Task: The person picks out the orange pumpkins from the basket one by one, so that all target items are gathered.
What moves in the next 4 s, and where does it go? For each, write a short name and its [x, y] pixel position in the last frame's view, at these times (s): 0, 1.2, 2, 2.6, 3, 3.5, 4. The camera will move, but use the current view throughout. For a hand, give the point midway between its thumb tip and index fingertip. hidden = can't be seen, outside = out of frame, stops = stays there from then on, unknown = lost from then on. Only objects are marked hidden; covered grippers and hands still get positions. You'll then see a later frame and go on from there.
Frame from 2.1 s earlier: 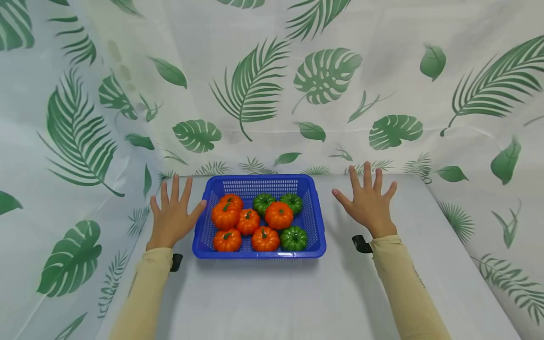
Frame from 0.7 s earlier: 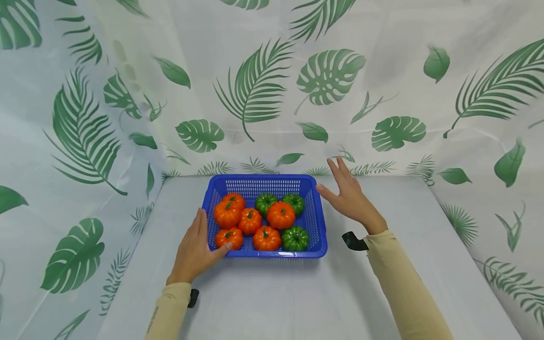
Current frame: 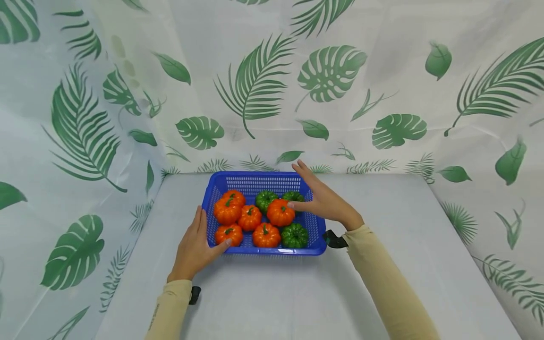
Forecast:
orange pumpkin: [280, 212] [278, 211] [284, 204] [301, 196] [316, 194] [335, 193] [344, 195]
right hand: [299, 184] [282, 210] [287, 203] [304, 194] [319, 192] [338, 191] [348, 193]

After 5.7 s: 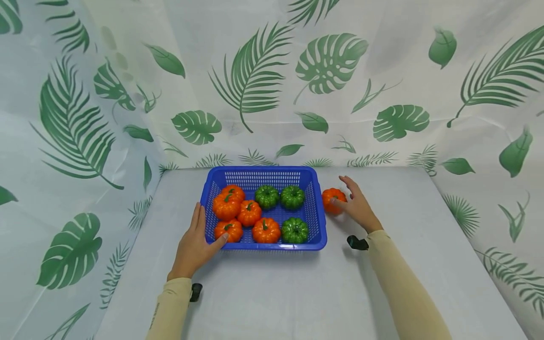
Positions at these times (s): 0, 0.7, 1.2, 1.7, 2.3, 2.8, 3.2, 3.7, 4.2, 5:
orange pumpkin: [226, 207] [226, 207] [226, 207] [226, 207] [226, 207] [225, 206] [226, 206] [229, 201] [244, 199] [272, 194]
right hand: [344, 187] [329, 167] [299, 171] [273, 178] [247, 191] [235, 202] [234, 203] [239, 199] [253, 196] [282, 191]

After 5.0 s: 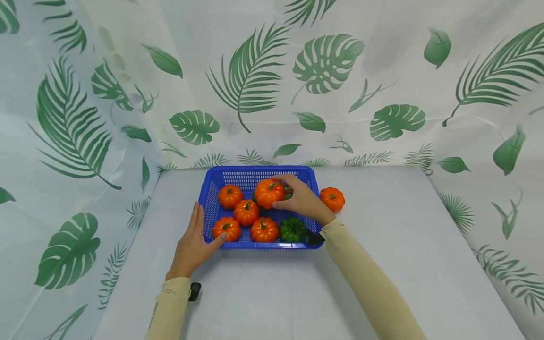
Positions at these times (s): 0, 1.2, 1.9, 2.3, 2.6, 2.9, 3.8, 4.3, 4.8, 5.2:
orange pumpkin: [269, 194] [328, 199] [341, 220] [338, 227] [337, 228] [337, 228] [331, 228] stops
right hand: [279, 191] [340, 197] [353, 219] [351, 226] [349, 227] [350, 226] [347, 208] [323, 204] [290, 207] [274, 211]

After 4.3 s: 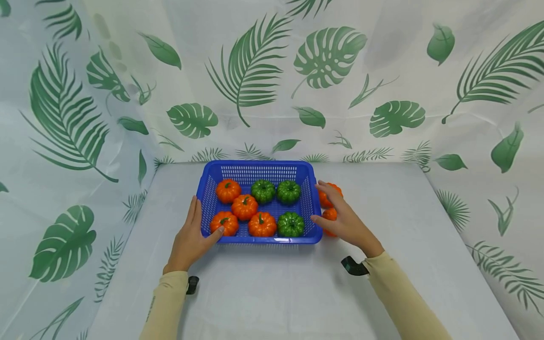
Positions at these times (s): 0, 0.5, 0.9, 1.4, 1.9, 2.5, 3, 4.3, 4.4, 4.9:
orange pumpkin: [262, 225] [262, 225] [262, 225] [262, 225] [260, 224] [261, 224] [261, 220] [281, 198] [284, 197] [300, 186]
right hand: [322, 200] [289, 203] [273, 207] [269, 214] [267, 223] [267, 223] [268, 219] [287, 197] [291, 194] [308, 184]

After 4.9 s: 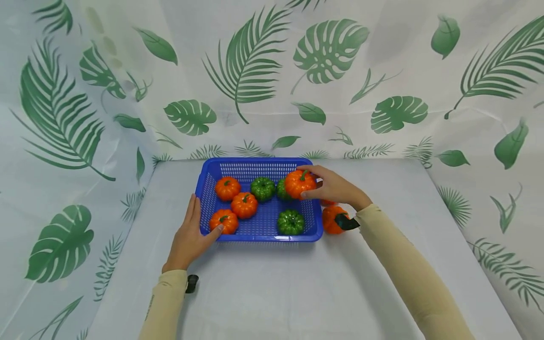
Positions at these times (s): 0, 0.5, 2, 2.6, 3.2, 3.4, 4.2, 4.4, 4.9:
orange pumpkin: [300, 184] [322, 176] [359, 187] [356, 193] stops
right hand: [308, 182] [331, 173] [367, 183] [365, 189] [369, 180] [371, 174] [344, 168] [334, 168] [306, 172]

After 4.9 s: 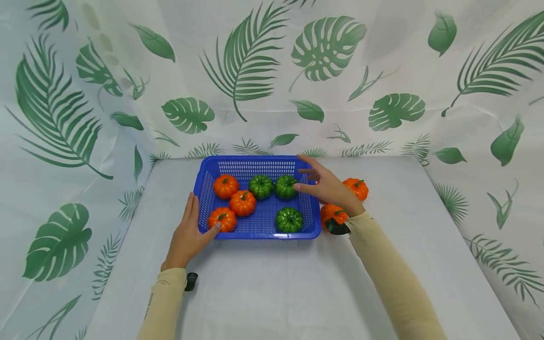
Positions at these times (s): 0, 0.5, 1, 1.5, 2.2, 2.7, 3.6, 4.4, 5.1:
orange pumpkin: [243, 203] [243, 203] [243, 203] [243, 203] [240, 204] [240, 204] [245, 195] [268, 187] [294, 184]
right hand: [304, 170] [281, 181] [263, 191] [256, 197] [248, 201] [248, 202] [253, 195] [277, 185] [304, 181]

